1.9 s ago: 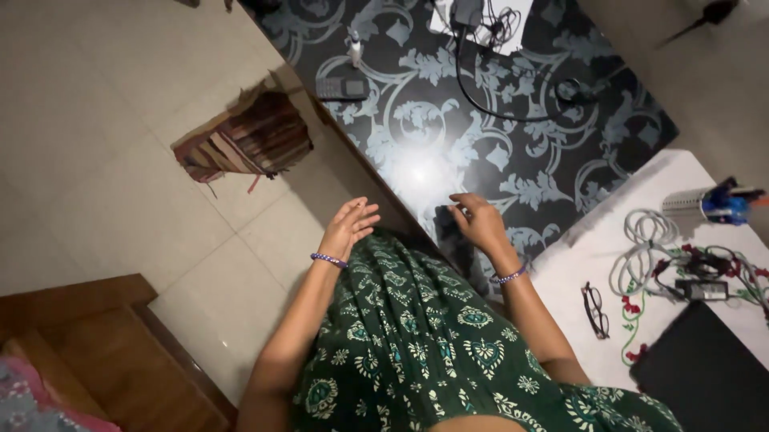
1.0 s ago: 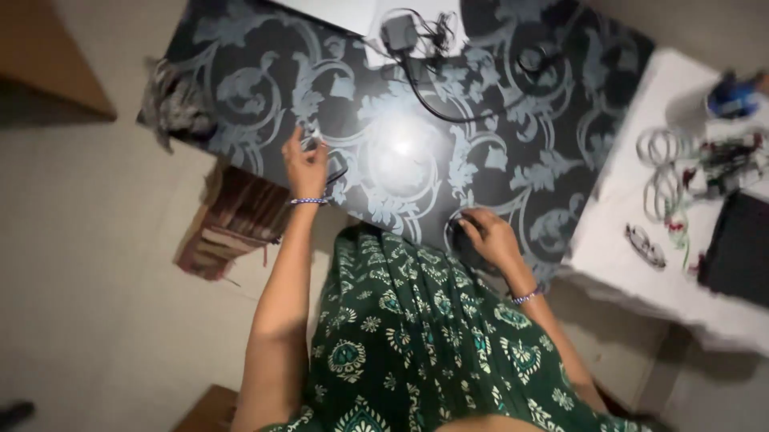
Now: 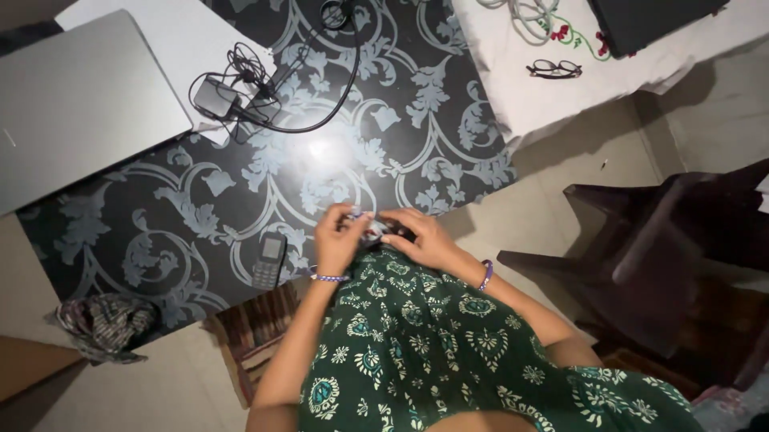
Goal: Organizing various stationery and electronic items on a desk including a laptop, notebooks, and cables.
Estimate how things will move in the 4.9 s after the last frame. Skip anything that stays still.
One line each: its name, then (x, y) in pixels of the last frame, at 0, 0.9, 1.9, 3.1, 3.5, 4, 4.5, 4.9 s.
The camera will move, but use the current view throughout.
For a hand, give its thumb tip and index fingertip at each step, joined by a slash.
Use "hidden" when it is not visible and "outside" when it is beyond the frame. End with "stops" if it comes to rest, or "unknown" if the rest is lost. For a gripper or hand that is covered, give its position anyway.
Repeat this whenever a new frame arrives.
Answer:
small white glue bottle: (370, 226) (479, 167) outside outside outside outside stops
left hand: (367, 216)/(357, 213) (454, 166)/(452, 162) (460, 114)/(439, 70) (443, 109)/(420, 71) (432, 95)/(419, 71) (435, 95)/(420, 74) (434, 94)/(419, 79) (448, 109)/(424, 69)
right hand: (386, 239)/(382, 216) (473, 185)/(464, 177) outside outside outside outside outside (484, 105)/(482, 87)

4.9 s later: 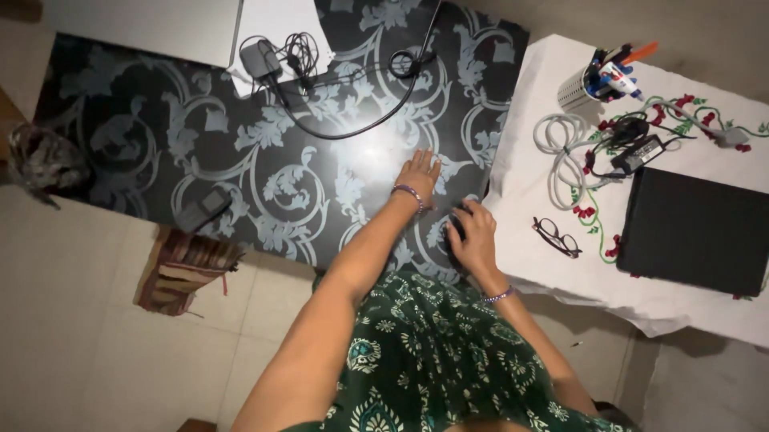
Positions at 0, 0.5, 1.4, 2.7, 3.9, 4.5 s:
black keypad mobile phone: (203, 209) (203, 209) (212, 207) (502, 253) (500, 244) (500, 244)
left hand: (433, 206)/(437, 160) (348, 223)/(340, 202) (219, 220)/(201, 197) (400, 278)/(399, 254) (280, 261)/(276, 238) (243, 234)/(243, 213)
right hand: (450, 226)/(458, 210) (411, 253)/(417, 240) (335, 261)/(339, 251) (488, 257)/(515, 251) (411, 223)/(412, 217) (389, 237)/(392, 234)

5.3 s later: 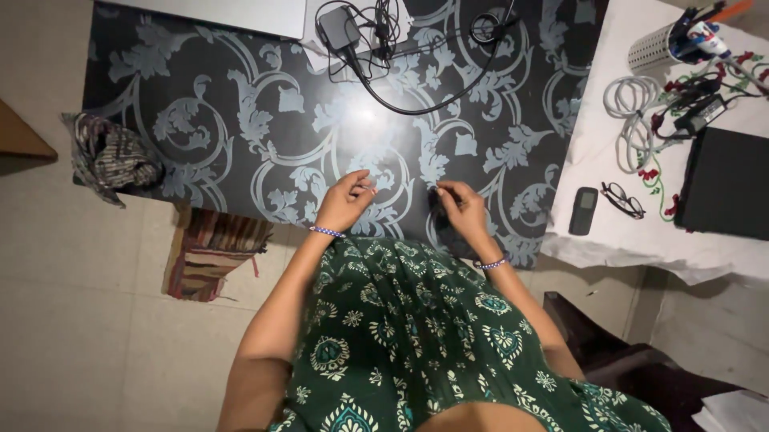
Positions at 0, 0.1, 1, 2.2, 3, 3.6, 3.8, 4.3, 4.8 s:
black square laptop charger with cord: (339, 29) (339, 29) (341, 27) (342, 89) (385, 176) (391, 190) (402, 185) (395, 170) (379, 168)
thin black multi-tip cable: hidden hidden hidden (347, 73) (374, 136) (374, 136) (374, 136) (374, 136) (365, 136)
left hand: (372, 191)/(367, 173) (373, 191)/(368, 173) (339, 42)/(337, 23) (342, 93)/(337, 49) (376, 127)/(373, 121) (380, 118)/(378, 110) (356, 110)/(351, 105) (319, 163)/(315, 154) (318, 173)/(314, 166)
right hand: (441, 190)/(440, 184) (440, 190)/(439, 184) (409, 179)/(426, 166) (407, 179)/(421, 171) (396, 177)/(402, 171) (391, 190)/(407, 178) (404, 187)/(412, 180) (398, 172)/(407, 174) (406, 192)/(410, 185)

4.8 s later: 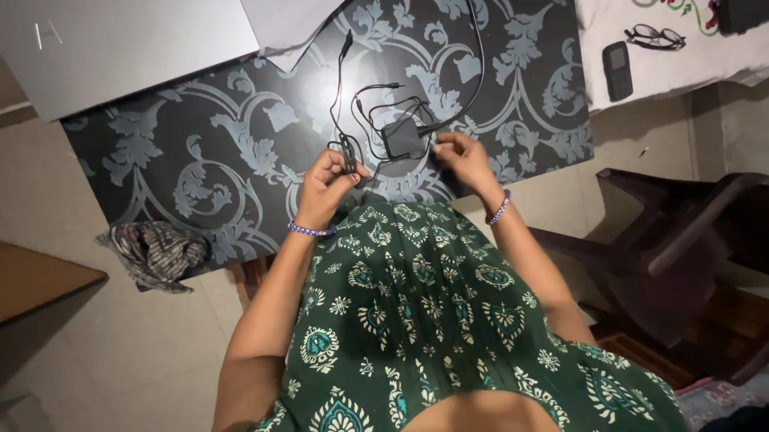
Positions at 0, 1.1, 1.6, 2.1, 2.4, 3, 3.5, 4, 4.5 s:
black square laptop charger with cord: (402, 139) (375, 136) (380, 146) (353, 137) (353, 141) (351, 145) (355, 145) stops
thin black multi-tip cable: (394, 115) (551, 113) (674, 102) (666, 158) (636, 142) (516, 109) (506, 118) (547, 121) (614, 131)
left hand: (354, 175)/(347, 171) (318, 158)/(312, 151) (319, 162)/(312, 154) (312, 155)/(305, 148) (310, 152)/(302, 145) (308, 146)/(281, 118) (340, 148)/(346, 122) (362, 170)/(347, 124) (364, 171)/(348, 129)
right hand: (437, 150)/(436, 140) (647, 101)/(663, 81) outside/(765, 151) outside (763, 187)/(737, 182) (620, 133)/(630, 117) (607, 145)/(621, 125) (618, 156)/(634, 140) (642, 165)/(658, 149)

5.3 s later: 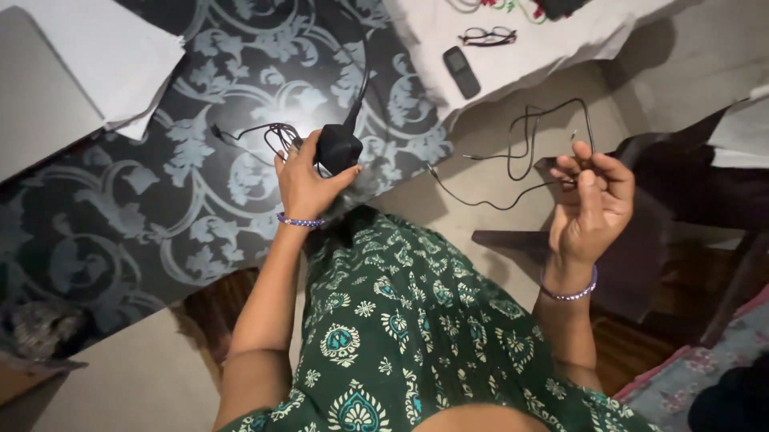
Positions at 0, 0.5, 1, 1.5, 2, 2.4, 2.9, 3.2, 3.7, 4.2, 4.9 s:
black square laptop charger with cord: (338, 148) (379, 110) (448, 70) outside outside outside outside outside outside outside outside
thin black multi-tip cable: (529, 144) (586, 115) outside outside outside outside outside outside outside stops
left hand: (358, 170)/(320, 130) (416, 122)/(375, 84) (492, 55)/(452, 21) outside outside outside outside outside (423, 17)/(412, 11) outside (489, 59)/(476, 48)
right hand: (590, 174)/(601, 156) (672, 139)/(686, 124) outside outside outside outside outside outside outside outside (505, 18)/(500, 2)

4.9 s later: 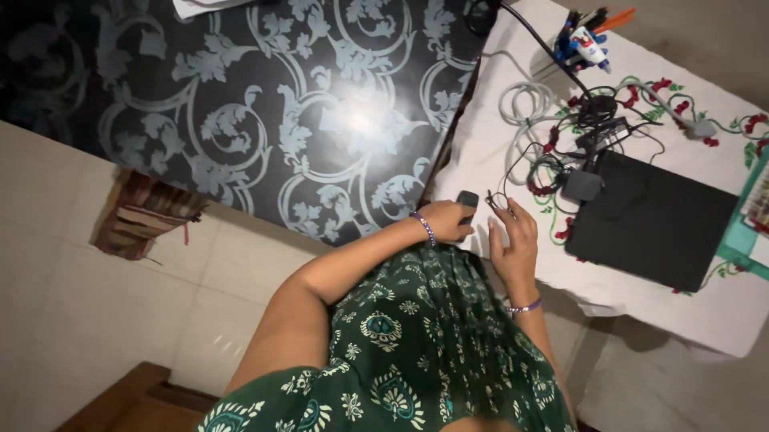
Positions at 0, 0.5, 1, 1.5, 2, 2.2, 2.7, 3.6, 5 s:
stack of white papers: (210, 6) (210, 6) (210, 6) (210, 6) (210, 6) (210, 6) outside outside (133, 75)
left hand: (470, 233)/(472, 214) (405, 238)/(412, 213) (317, 288)/(320, 259) (261, 267)/(265, 241) (155, 154)/(158, 133) (128, 125)/(132, 108) (118, 95)/(123, 78) (130, 92)/(137, 76) (141, 44)/outside
right hand: (493, 224)/(499, 211) (441, 264)/(447, 252) (367, 322)/(373, 308) (323, 285)/(330, 265) (272, 121)/(282, 110) (263, 64)/(281, 56) outside outside (243, 71)/(249, 50)

